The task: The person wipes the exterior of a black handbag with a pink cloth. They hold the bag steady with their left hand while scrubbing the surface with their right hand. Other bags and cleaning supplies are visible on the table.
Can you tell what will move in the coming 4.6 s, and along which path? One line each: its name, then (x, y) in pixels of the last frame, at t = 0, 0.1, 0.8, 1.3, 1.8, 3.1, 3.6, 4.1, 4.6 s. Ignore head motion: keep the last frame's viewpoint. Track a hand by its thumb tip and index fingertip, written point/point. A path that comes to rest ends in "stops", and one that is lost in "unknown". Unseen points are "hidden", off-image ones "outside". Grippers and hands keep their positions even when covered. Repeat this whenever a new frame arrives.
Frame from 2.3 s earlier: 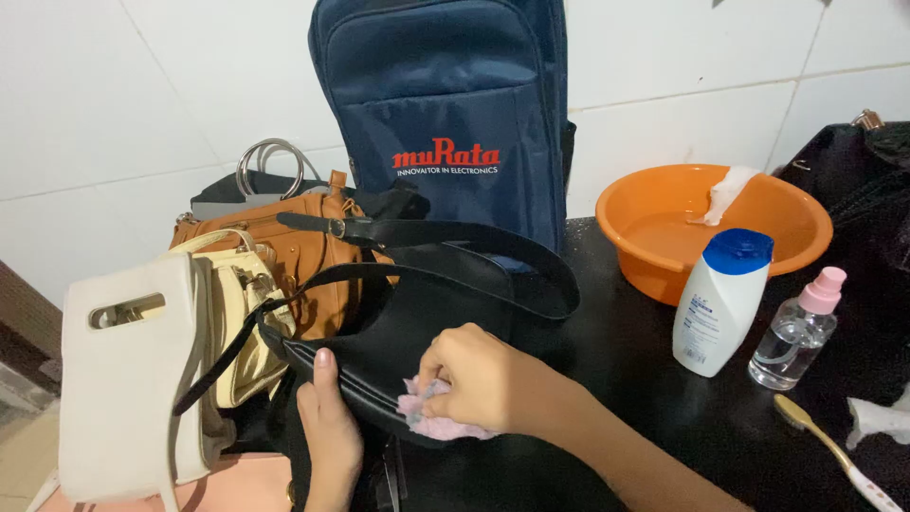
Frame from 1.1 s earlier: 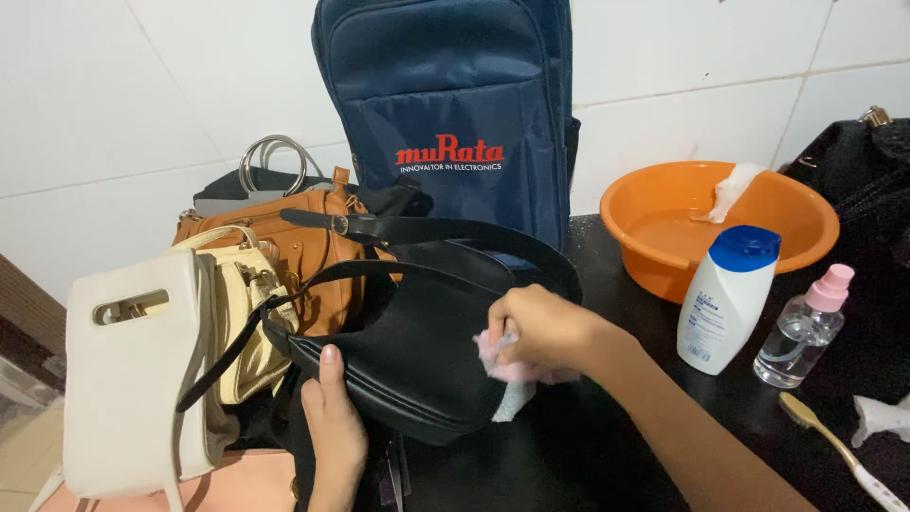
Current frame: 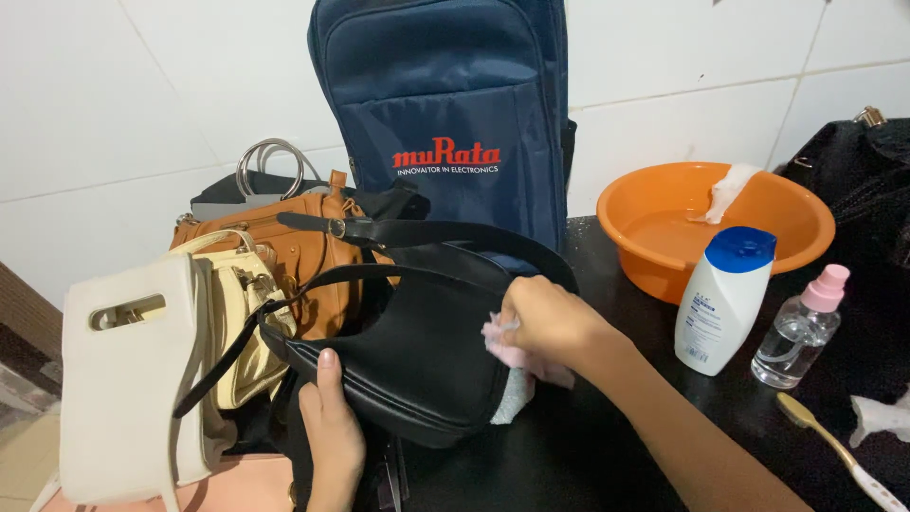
pink cloth: (515, 353) (507, 328) (514, 368) (509, 405) (476, 370) (504, 429) (489, 337) (498, 311) (484, 387)
right hand: (500, 342)/(506, 324) (502, 324)/(508, 318) (483, 350)/(514, 353) (482, 392)/(496, 376) (460, 355)/(457, 349) (490, 386)/(490, 383) (500, 335)/(503, 332) (503, 311)/(512, 316) (501, 379)/(497, 380)

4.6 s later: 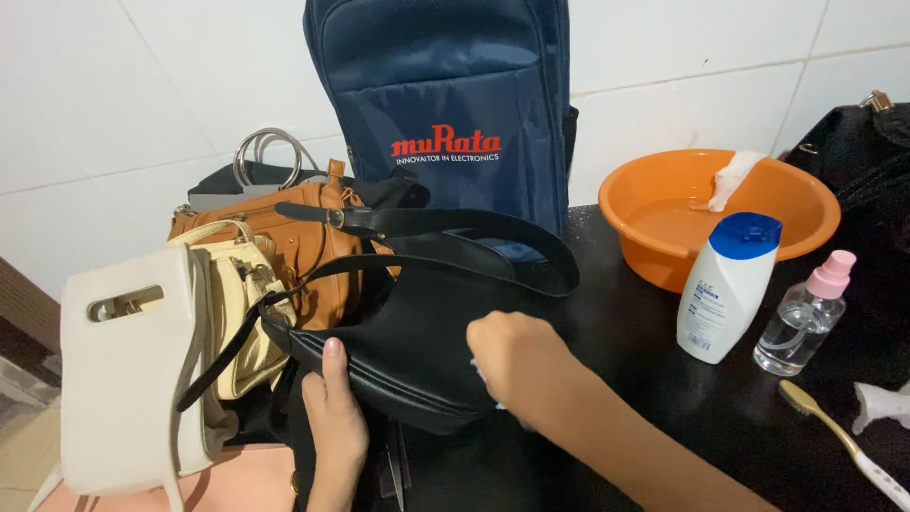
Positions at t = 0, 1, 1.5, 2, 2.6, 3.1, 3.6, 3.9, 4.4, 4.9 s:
pink cloth: (485, 377) (503, 391) (497, 310) (490, 337) (501, 430) (484, 440) (429, 331) (428, 354) (477, 329) (480, 294)
right hand: (502, 369)/(499, 370) (487, 361)/(509, 360) (495, 306)/(509, 307) (495, 329)/(506, 336) (474, 396)/(493, 397) (451, 406)/(462, 396) (432, 324)/(415, 321) (439, 361)/(419, 357) (498, 345)/(467, 338) (520, 328)/(480, 286)

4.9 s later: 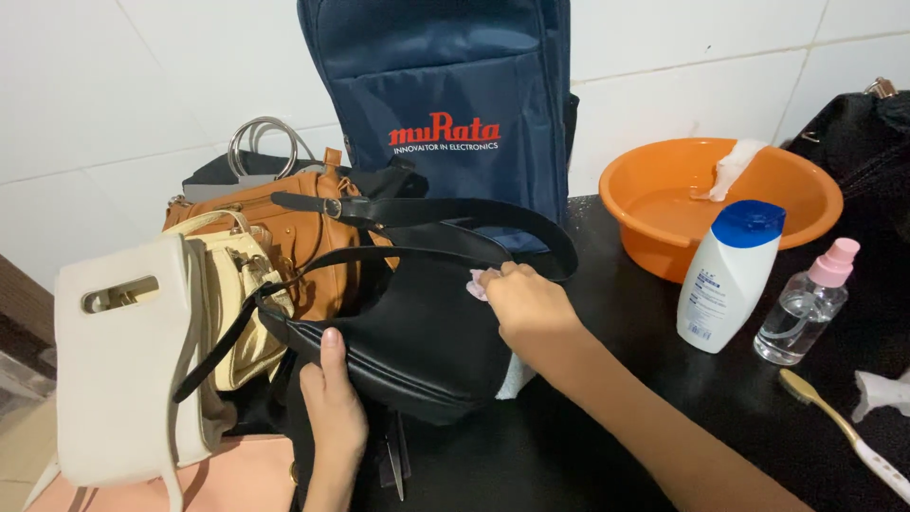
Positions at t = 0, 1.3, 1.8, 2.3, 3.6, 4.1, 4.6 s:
pink cloth: (479, 284) (491, 407) (489, 414) (497, 396) (504, 389) (502, 361) (479, 301)
right hand: (519, 318)/(479, 277) (516, 381)/(510, 393) (503, 396)/(484, 394) (514, 376)/(505, 378) (554, 435)/(520, 389) (556, 409)/(515, 348) (519, 311)/(491, 300)

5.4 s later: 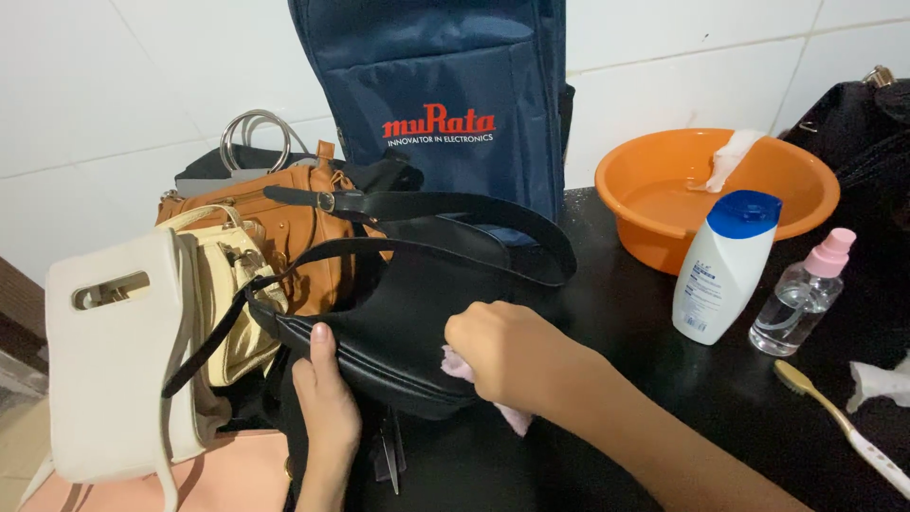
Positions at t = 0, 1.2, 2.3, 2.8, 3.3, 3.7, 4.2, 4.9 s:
pink cloth: (476, 381) (487, 380) (483, 351) (477, 329) (472, 305) (470, 316) (486, 369) (488, 382)
right hand: (495, 364)/(478, 354) (485, 356)/(473, 346) (498, 344)/(480, 329) (499, 329)/(478, 317) (498, 314)/(483, 305) (512, 329)/(489, 318) (509, 355)/(490, 351) (507, 360)/(486, 352)

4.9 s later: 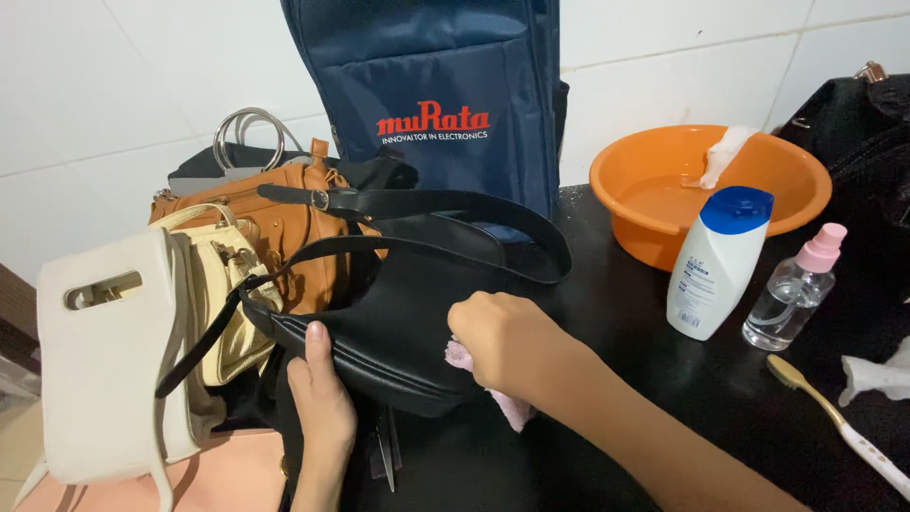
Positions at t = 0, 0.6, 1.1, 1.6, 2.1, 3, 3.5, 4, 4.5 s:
pink cloth: (483, 380) (483, 381) (471, 350) (473, 311) (474, 283) (476, 370) (471, 304) (475, 302) (479, 376)
left hand: (312, 328)/(339, 347) (311, 330)/(335, 347) (314, 329)/(340, 346) (315, 328)/(337, 348) (319, 326)/(342, 366) (321, 325)/(331, 370) (321, 325)/(345, 359) (320, 324)/(328, 371) (320, 323)/(328, 370)
right hand: (503, 357)/(482, 350) (501, 357)/(484, 351) (501, 351)/(479, 337) (511, 319)/(492, 315) (510, 311)/(484, 283) (529, 375)/(491, 356) (507, 316)/(488, 303) (509, 316)/(488, 300) (532, 393)/(488, 363)

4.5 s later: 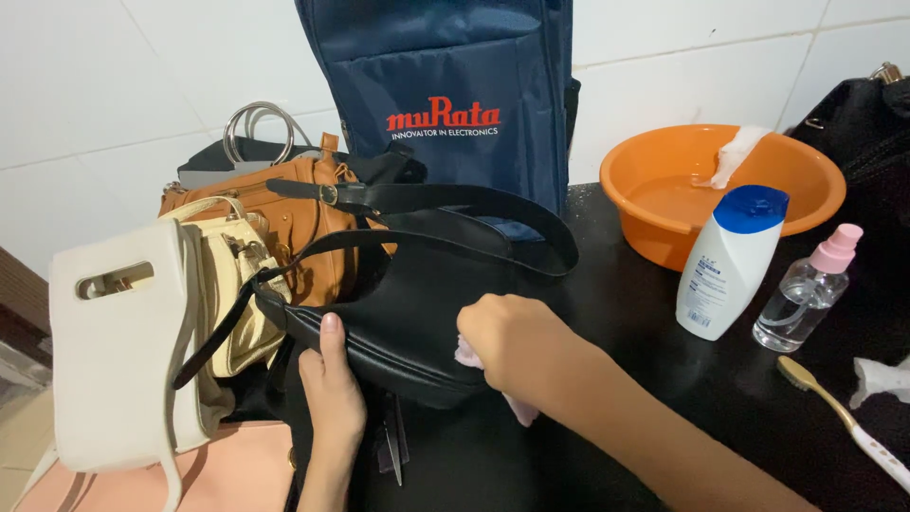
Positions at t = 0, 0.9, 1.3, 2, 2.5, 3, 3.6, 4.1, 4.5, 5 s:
pink cloth: (486, 373) (480, 305) (480, 291) (486, 371) (494, 391) (481, 345) (475, 298) (473, 322) (485, 372) (476, 320)
left hand: (329, 317)/(335, 364) (329, 318)/(334, 365) (329, 318)/(342, 360) (327, 317)/(349, 355) (327, 318)/(346, 357) (326, 320)/(354, 346) (327, 318)/(342, 360) (327, 318)/(345, 359) stops
right hand: (540, 391)/(495, 360) (526, 321)/(496, 305) (518, 308)/(492, 283) (554, 399)/(507, 375) (528, 382)/(494, 367) (516, 351)/(494, 337) (511, 319)/(487, 294) (515, 335)/(495, 328) (513, 358)/(493, 355) (505, 332)/(492, 314)

